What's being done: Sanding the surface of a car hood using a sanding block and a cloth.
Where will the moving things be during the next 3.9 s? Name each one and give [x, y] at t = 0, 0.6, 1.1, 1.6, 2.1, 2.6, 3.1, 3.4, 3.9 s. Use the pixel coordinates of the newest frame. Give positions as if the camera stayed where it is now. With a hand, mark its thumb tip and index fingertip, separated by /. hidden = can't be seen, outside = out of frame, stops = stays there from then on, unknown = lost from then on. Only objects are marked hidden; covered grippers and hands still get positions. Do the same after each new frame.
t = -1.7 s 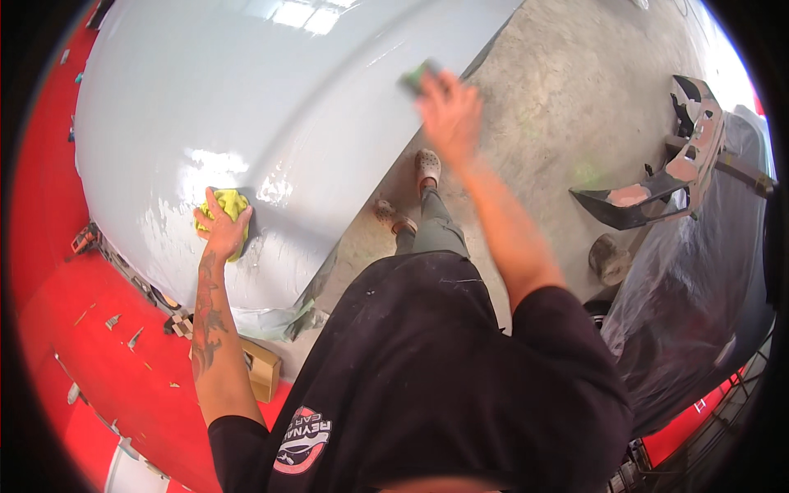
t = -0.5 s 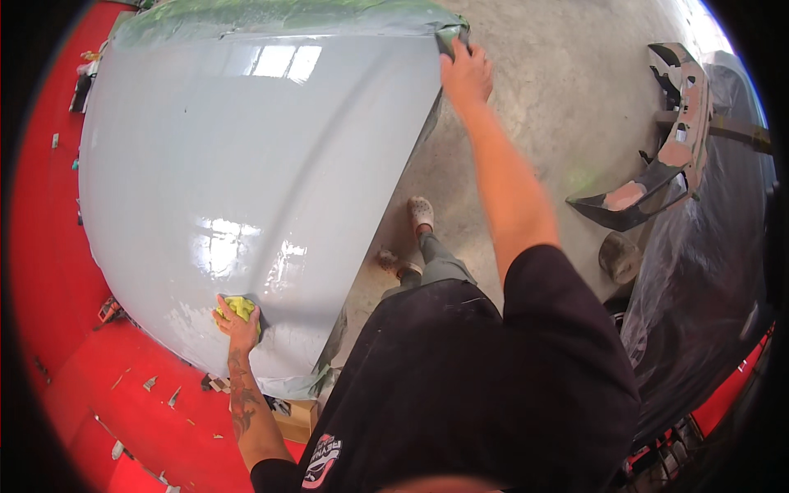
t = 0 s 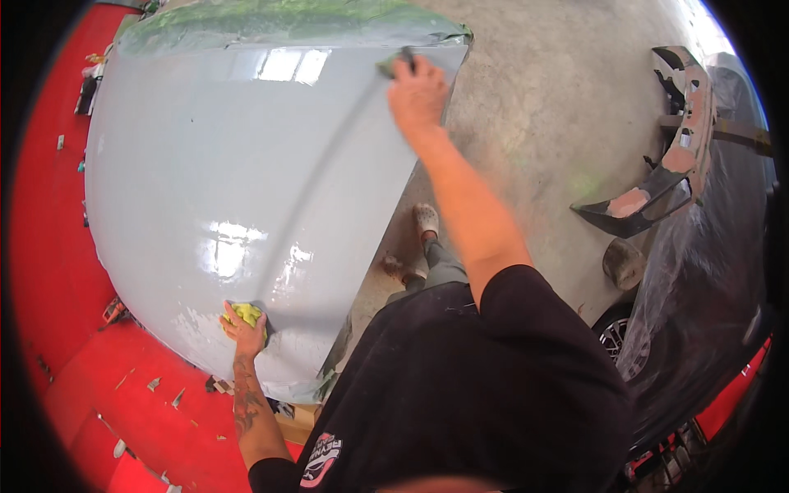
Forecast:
green and black sanding block: [397, 64] [396, 66] [318, 126] [371, 102] [325, 175] [300, 228] [286, 265] [330, 174] [365, 140]
yellow cloth: [245, 319] [245, 315] [246, 313] [248, 301] [247, 300] [247, 298] [246, 296] [246, 294] hidden
left hand: [264, 317]/[222, 301] [265, 316]/[223, 301] [267, 313]/[225, 299] [270, 301]/[227, 288] [271, 298]/[228, 285] stops
right hand: [406, 79]/[409, 60] [395, 89]/[391, 75] [327, 147]/[324, 129] [361, 131]/[359, 107] [327, 198]/[315, 182] [312, 245]/[300, 228] [303, 270]/[284, 255] [337, 200]/[322, 176] [358, 176]/[349, 150]

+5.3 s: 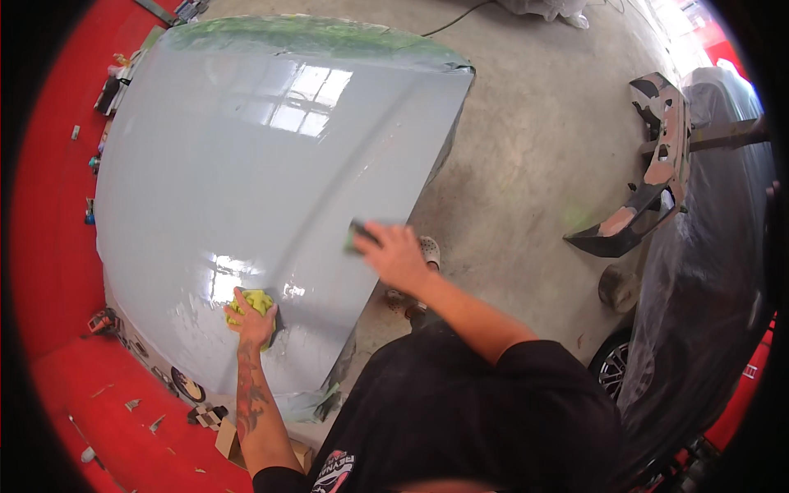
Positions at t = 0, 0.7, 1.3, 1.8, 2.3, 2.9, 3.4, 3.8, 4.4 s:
green and black sanding block: [359, 237] [459, 95] [450, 107] [437, 124] [399, 139] [435, 92] [437, 85] [445, 88] [424, 100]
right hand: [373, 248]/[360, 231] [452, 112]/[458, 98] [449, 116]/[456, 102] [440, 131]/[444, 114] [408, 154]/[407, 135] [430, 112]/[431, 98] [429, 107]/[434, 92] [436, 102]/[440, 87] [430, 114]/[434, 101]

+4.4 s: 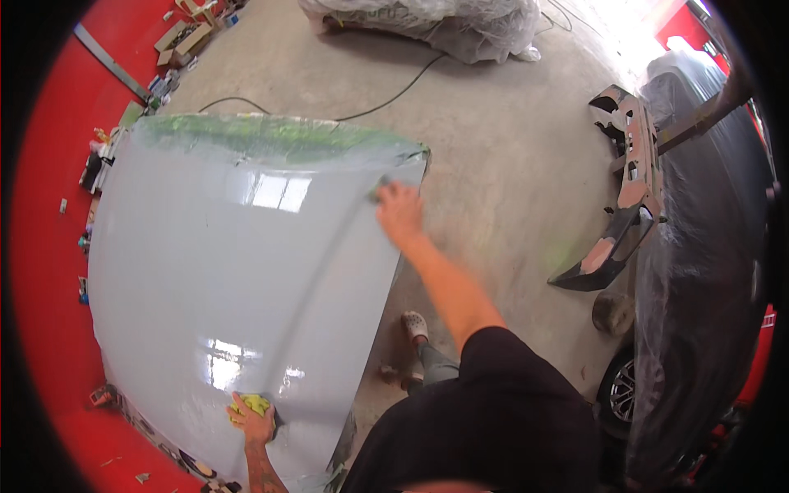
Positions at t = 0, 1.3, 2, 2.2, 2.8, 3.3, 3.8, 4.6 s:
green and black sanding block: [381, 190] [366, 228] [309, 327] [297, 355] [316, 303] [305, 342] [297, 385] [362, 258]
left hand: [273, 410]/[229, 393] [276, 401]/[231, 384] [282, 394]/[240, 380] stops
right hand: [389, 203]/[391, 188] [363, 247]/[358, 232] [320, 336]/[310, 328] [312, 359]/[298, 356] [329, 317]/[315, 312] [320, 350]/[307, 345] [316, 383]/[298, 378] [356, 286]/[346, 266]

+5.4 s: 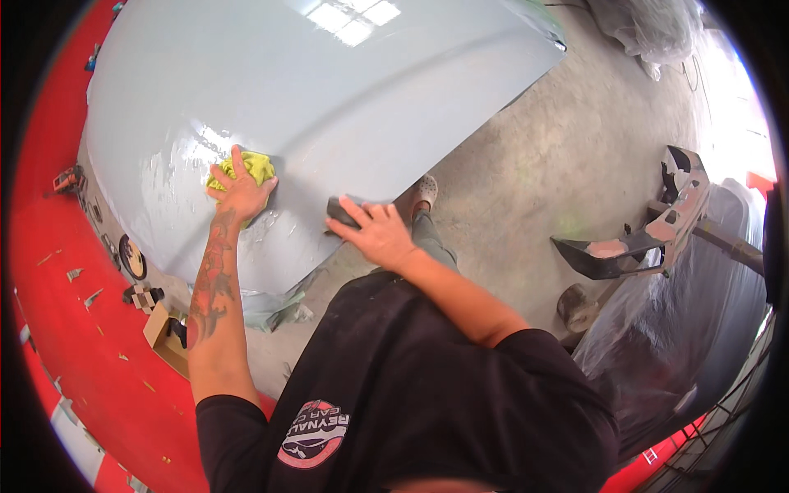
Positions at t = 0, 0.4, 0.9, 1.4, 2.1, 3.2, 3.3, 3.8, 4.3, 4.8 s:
green and black sanding block: [343, 214] [423, 104] [443, 72] [458, 50] [457, 68] [342, 141] [395, 99] [419, 91] [437, 74] [468, 51]
yellow cloth: [244, 171] [243, 173] [243, 171] [239, 176] [235, 183] [232, 183] [233, 186] stops
right hand: [358, 226]/[336, 211] [417, 126]/[419, 103] [423, 85]/[432, 69] [439, 62]/[452, 52] [451, 73]/[461, 63] [348, 170]/[335, 158] [405, 118]/[396, 104] [429, 109]/[422, 92] [439, 91]/[439, 72] [468, 66]/[473, 50]

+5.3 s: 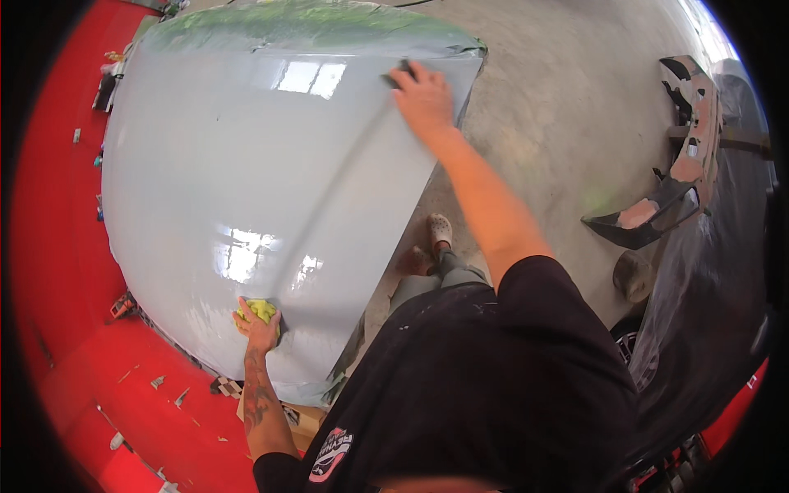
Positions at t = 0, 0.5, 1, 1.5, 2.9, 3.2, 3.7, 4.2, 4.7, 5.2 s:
green and black sanding block: [398, 75] [479, 59] [450, 75] [412, 103] [336, 314] [397, 174] [405, 138] [363, 166] [368, 167] [320, 273]
yellow cloth: [258, 310] [257, 310] [256, 309] [259, 307] [260, 295] stops
right hand: [405, 91]/[404, 71] [457, 82]/[462, 66] [437, 95]/[439, 76] [409, 123]/[405, 105] [354, 318]/[335, 311] [393, 196]/[388, 176] [394, 162]/[389, 142] [367, 188]/[355, 169] [375, 191]/[365, 170] [340, 279]/[324, 268]

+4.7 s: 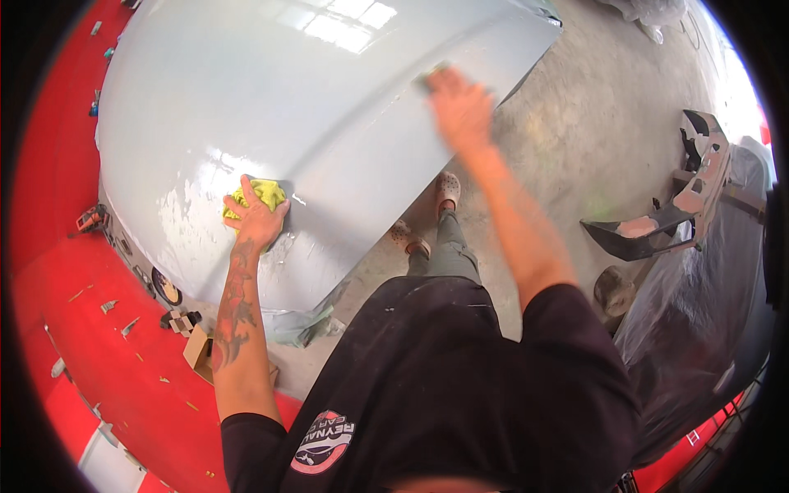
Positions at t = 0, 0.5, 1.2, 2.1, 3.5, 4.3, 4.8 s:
green and black sanding block: [433, 79] [346, 175] [437, 93] [371, 202] [546, 36] [545, 36] [492, 25]
yellow cloth: [258, 198] [254, 199] [256, 196] [256, 199] [247, 213] [248, 218] [248, 220]
left hand: [286, 204]/[240, 178] [285, 203]/[239, 177] [285, 200]/[239, 173] [284, 203]/[238, 176] [270, 222]/[227, 191] stops
right hand: [432, 104]/[429, 81] [367, 187]/[352, 170] [444, 123]/[435, 104] [389, 212]/[380, 192] [534, 50]/[544, 35] [519, 46]/[529, 33] [492, 33]/[505, 24]

